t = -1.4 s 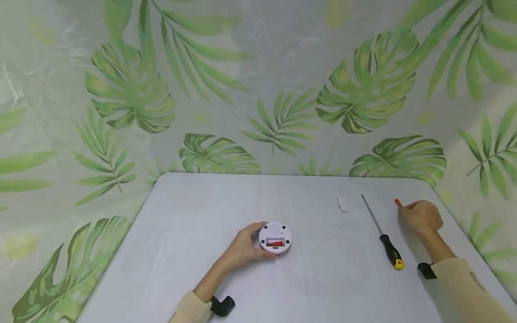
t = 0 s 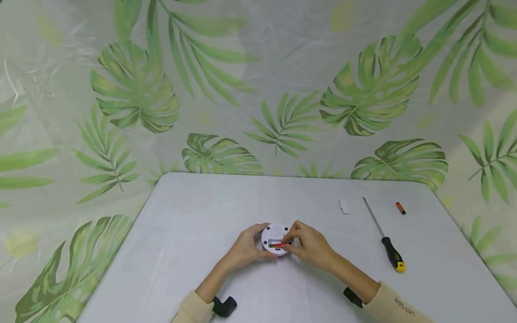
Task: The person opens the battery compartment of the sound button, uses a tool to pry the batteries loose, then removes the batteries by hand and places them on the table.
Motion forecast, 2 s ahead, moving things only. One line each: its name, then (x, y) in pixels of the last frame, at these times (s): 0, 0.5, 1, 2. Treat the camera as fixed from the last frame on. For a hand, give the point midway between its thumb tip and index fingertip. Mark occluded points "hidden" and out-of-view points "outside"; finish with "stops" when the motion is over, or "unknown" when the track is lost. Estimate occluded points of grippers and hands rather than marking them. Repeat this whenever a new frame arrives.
red battery: (277, 245) (288, 240) (360, 191) (408, 207)
right hand: (286, 245) (297, 239) (367, 195) (415, 213)

